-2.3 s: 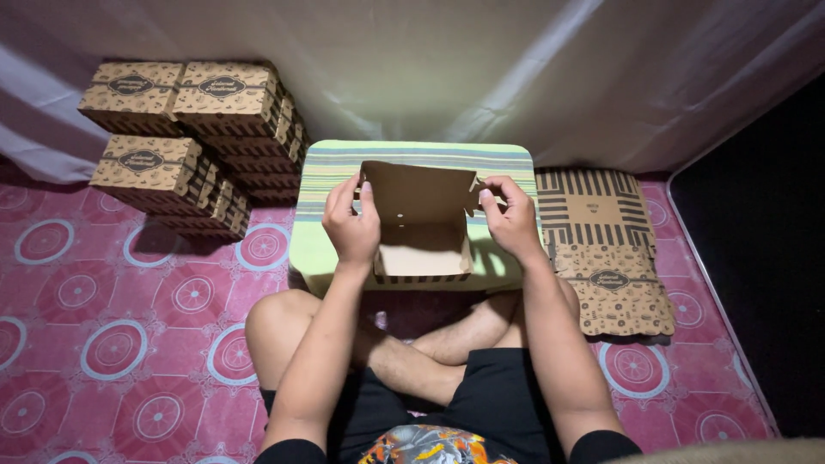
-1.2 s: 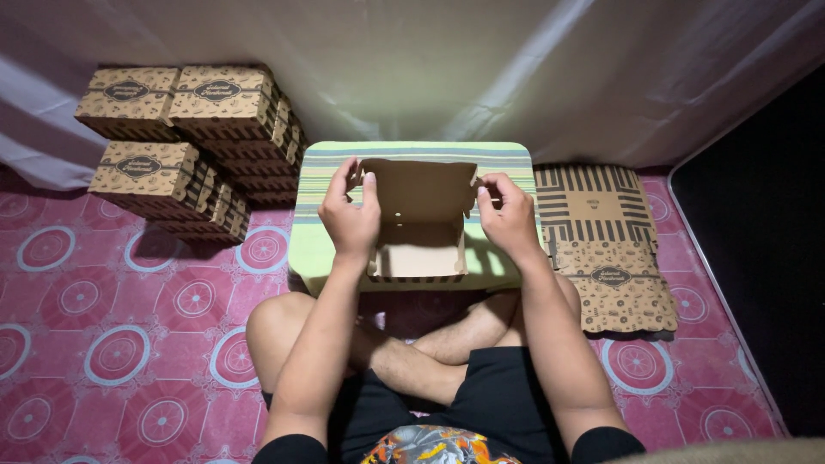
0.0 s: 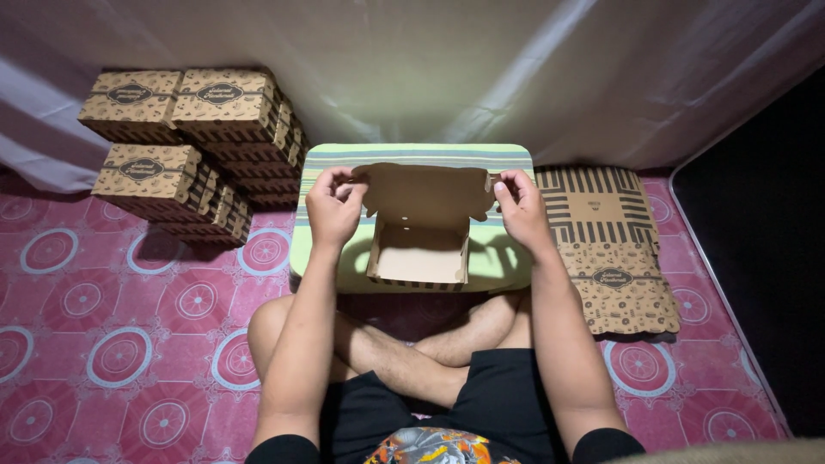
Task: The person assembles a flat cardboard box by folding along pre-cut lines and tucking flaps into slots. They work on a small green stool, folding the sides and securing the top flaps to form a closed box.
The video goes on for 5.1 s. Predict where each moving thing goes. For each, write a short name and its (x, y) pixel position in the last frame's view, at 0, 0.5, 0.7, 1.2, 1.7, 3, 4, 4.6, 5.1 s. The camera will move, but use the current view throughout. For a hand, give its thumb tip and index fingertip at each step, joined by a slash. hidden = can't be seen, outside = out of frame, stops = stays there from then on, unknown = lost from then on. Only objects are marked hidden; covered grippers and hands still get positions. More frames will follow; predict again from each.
left hand: (361, 184)/(353, 172) (364, 179)/(363, 163) (362, 178)/(363, 165) (355, 177)/(363, 180) (382, 185)/(392, 173) (388, 199)/(402, 182) (388, 205)/(379, 183) (382, 213)/(377, 187) (382, 206)/(384, 190)
right hand: (500, 183)/(495, 181) (499, 184)/(494, 180) (499, 184)/(493, 179) (494, 187)/(489, 185) (485, 191)/(481, 188) (464, 195)/(467, 162) (406, 196)/(405, 202) (399, 211)/(389, 207) (387, 205)/(385, 207)

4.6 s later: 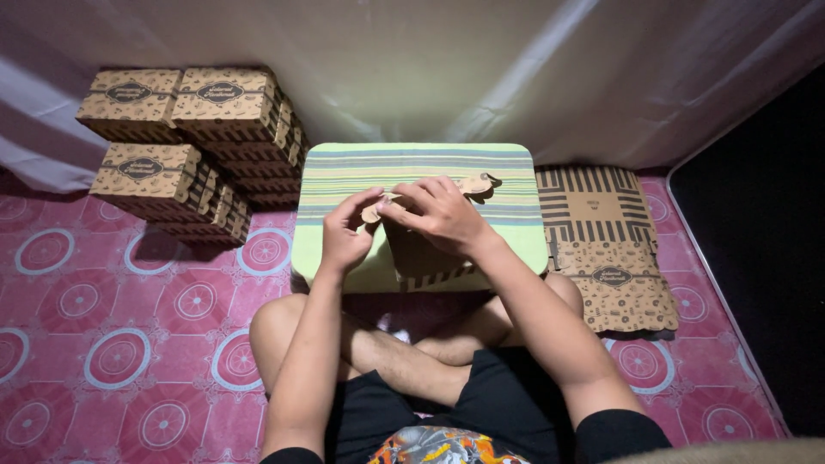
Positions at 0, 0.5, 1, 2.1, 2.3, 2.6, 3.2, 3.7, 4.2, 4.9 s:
brown printed cardboard box: (434, 235) (435, 232) (436, 230) (410, 239) (407, 243) stops
left hand: (382, 212)/(377, 186) (381, 205)/(384, 189) (391, 218)/(388, 186) (343, 210)/(328, 193) (364, 220)/(335, 218) (426, 234)/(423, 231) (438, 241)/(432, 240) (434, 248)/(435, 244) (432, 250)/(434, 243) (438, 232)/(442, 230)
right hand: (400, 209)/(389, 205) (387, 203)/(386, 205) (392, 214)/(392, 215) (468, 209)/(480, 201) (453, 217)/(466, 208) (445, 227)/(466, 209) (441, 236)/(464, 216) (443, 238)/(467, 216) (445, 242)/(469, 217) (452, 242)/(460, 228)

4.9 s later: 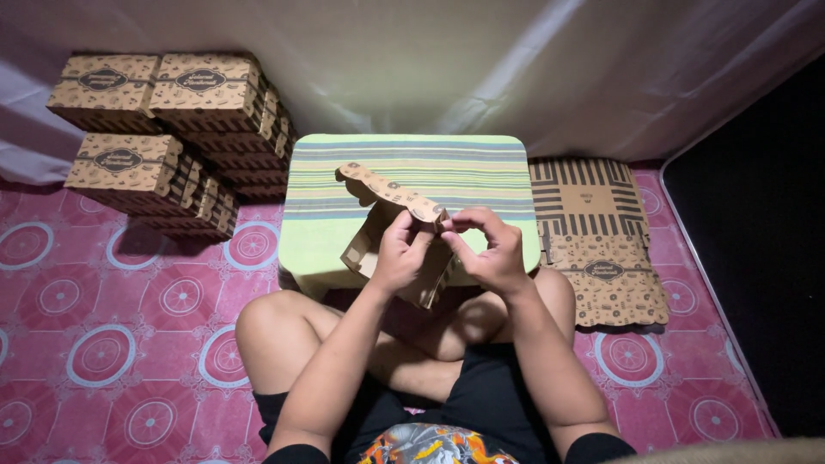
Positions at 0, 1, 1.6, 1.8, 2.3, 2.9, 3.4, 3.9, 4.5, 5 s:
brown printed cardboard box: (400, 238) (404, 225) (444, 217) (448, 222) (460, 230) stops
left hand: (432, 221)/(436, 219) (445, 219)/(444, 224) (386, 215)/(378, 192) (392, 211)/(390, 199) (417, 226)/(418, 220) (420, 228)/(418, 226) (420, 237)/(418, 235) (417, 236)/(414, 236) (417, 240)/(416, 237) (423, 246)/(420, 237)
right hand: (446, 231)/(455, 217) (446, 229)/(449, 202) (505, 186)/(500, 147) (489, 198)/(501, 190) (436, 230)/(439, 226) (434, 232)/(432, 226) (429, 240)/(429, 235) (427, 242)/(426, 238) (428, 243)/(426, 240) (426, 243)/(426, 233)

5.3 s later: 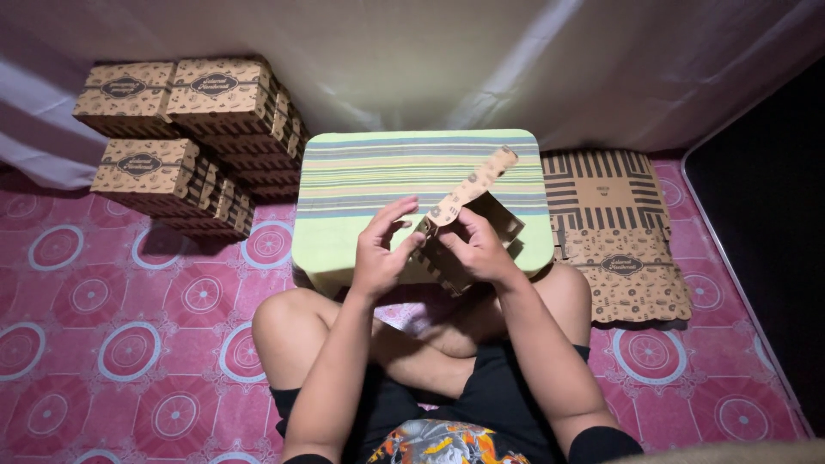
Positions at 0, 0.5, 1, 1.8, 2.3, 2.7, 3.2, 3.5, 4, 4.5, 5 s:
brown printed cardboard box: (469, 222) (468, 223) (469, 221) (468, 217) (468, 215) (428, 214) (430, 220) (427, 217) (429, 207) stops
left hand: (425, 233)/(416, 204) (430, 232)/(419, 206) (423, 226)/(414, 209) (422, 237)/(412, 213) (420, 241)/(424, 220) (369, 209)/(373, 177) (362, 218)/(376, 188) (375, 261)/(373, 206) (401, 240)/(373, 213) (406, 240)/(391, 212) (404, 232)/(384, 221)
right hand: (434, 228)/(429, 219) (425, 230)/(423, 228) (429, 224)/(434, 214) (424, 234)/(424, 234) (420, 229)/(424, 233) (492, 212)/(511, 186) (484, 187)/(473, 177) (505, 207)/(497, 192) (470, 226)/(482, 211) (462, 232)/(465, 221) (472, 232)/(491, 217)

